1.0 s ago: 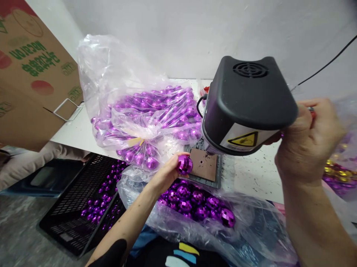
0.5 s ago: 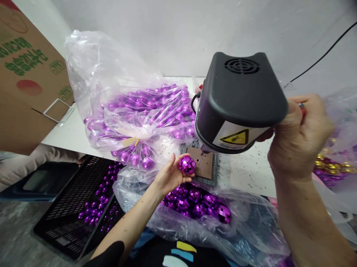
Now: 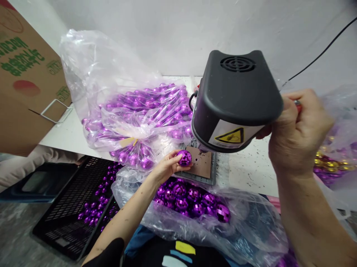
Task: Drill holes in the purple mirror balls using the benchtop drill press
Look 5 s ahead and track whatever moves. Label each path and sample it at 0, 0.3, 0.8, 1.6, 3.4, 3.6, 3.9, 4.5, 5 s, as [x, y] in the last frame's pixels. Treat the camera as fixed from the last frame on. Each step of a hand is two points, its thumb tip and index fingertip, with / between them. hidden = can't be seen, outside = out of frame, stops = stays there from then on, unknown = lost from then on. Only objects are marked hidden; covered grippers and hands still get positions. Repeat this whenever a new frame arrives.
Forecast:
purple mirror ball: [185, 159] [185, 156] [194, 157] [199, 158] [200, 159] [197, 161] hidden hidden hidden
drill press lever with red handle: [297, 106] [298, 107] [297, 106] [299, 112] [242, 180] [297, 122] [301, 113] [297, 110] [295, 108]
left hand: [183, 156]/[186, 152] [184, 151]/[186, 147] [200, 163]/[195, 150] [204, 164]/[202, 151] [204, 165]/[202, 153] [202, 168]/[200, 153] [197, 201]/[206, 186] [176, 138]/[181, 128] [177, 152]/[178, 141]
right hand: [281, 97]/[267, 107] [282, 98]/[266, 107] [282, 98]/[269, 109] [282, 106]/[266, 108] [229, 172]/[231, 172] [283, 129]/[268, 126] [277, 105]/[266, 112] [276, 99]/[264, 111] [272, 99]/[262, 111]

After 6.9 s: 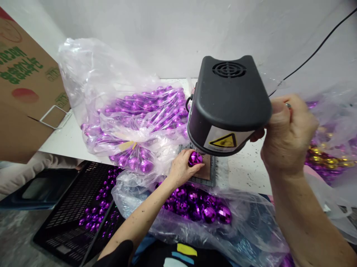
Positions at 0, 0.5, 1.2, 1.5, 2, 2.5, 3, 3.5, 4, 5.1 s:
purple mirror ball: [195, 159] [189, 155] [198, 159] [197, 159] [198, 160] [199, 160] [199, 160] [198, 160] [199, 160] hidden
drill press lever with red handle: [288, 108] [289, 108] [289, 108] [288, 109] [290, 110] [266, 178] [255, 187] [247, 185] [261, 181] [290, 115]
left hand: [204, 163]/[198, 154] [193, 157]/[191, 151] [204, 165]/[200, 154] [204, 165]/[201, 156] [203, 165]/[201, 156] [204, 166]/[201, 155] [204, 167]/[201, 154] [204, 167]/[201, 154] [205, 166]/[201, 154] [199, 213]/[198, 197]
right hand: [275, 99]/[260, 113] [276, 100]/[262, 113] [273, 101]/[261, 114] [276, 100]/[261, 113] [267, 103]/[258, 112] [242, 169]/[246, 166] [235, 175]/[237, 174] [234, 175]/[232, 171] [242, 167]/[242, 159] [267, 101]/[268, 121]

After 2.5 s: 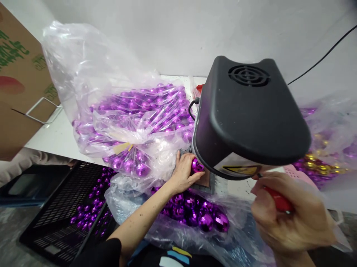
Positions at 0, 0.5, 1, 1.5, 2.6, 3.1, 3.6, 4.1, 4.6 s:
drill press lever with red handle: [277, 200] [262, 205] [252, 202] [271, 202] [318, 135] [315, 133] [312, 131] stops
left hand: [203, 172]/[201, 160] [204, 173]/[201, 159] [203, 173]/[200, 159] [204, 172]/[201, 160] [195, 217]/[194, 201] [191, 226]/[192, 213] [139, 147]/[131, 139] [124, 156]/[123, 147] [163, 151]/[165, 141]
right hand: [249, 186]/[255, 184] [239, 189]/[241, 189] [237, 189]/[236, 185] [249, 184]/[249, 173] [293, 117]/[286, 137] unknown

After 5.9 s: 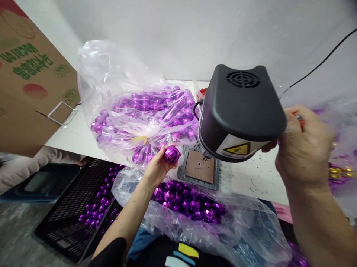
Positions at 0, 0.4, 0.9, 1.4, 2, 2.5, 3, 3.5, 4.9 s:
purple mirror ball: [172, 154] [166, 133] [163, 145] [174, 155] [187, 166] [196, 161] [202, 162] stops
drill press lever with red handle: [299, 120] [299, 121] [299, 120] [297, 120] [300, 121] [299, 120] [300, 120] [297, 137] [254, 190]
left hand: [164, 143]/[175, 143] [160, 121]/[168, 123] [160, 141]/[170, 142] unknown
right hand: [278, 111]/[266, 122] [277, 110]/[265, 121] [275, 111]/[266, 122] [273, 112]/[265, 122] [276, 112]/[266, 122] [275, 111]/[267, 122] [279, 110]/[267, 122] [274, 130]/[267, 132] [238, 179]/[237, 178]

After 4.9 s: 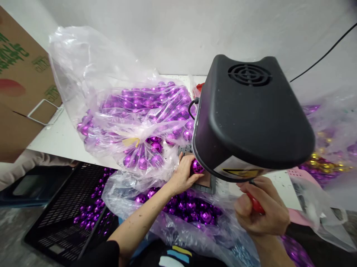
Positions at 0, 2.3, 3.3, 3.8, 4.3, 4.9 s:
purple mirror ball: hidden [184, 168] [196, 165] stops
drill press lever with red handle: [255, 203] hidden hidden [317, 130] [282, 172] [256, 203]
left hand: [202, 174]/[199, 158] [183, 167]/[186, 159] [201, 170]/[197, 160] [205, 171]/[200, 159] stops

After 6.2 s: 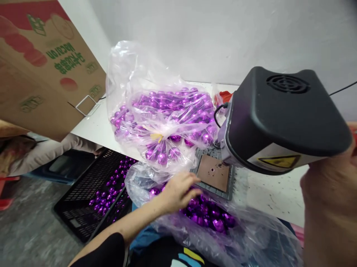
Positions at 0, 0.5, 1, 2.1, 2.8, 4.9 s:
purple mirror ball: hidden [180, 146] [207, 168] [216, 169] [216, 169] hidden
drill press lever with red handle: [353, 132] [356, 138] hidden outside [287, 207] hidden
left hand: [199, 191]/[199, 180] [181, 155]/[184, 143] [213, 175]/[210, 159] [219, 176]/[219, 164] [219, 176]/[219, 163] [143, 90]/[139, 90]

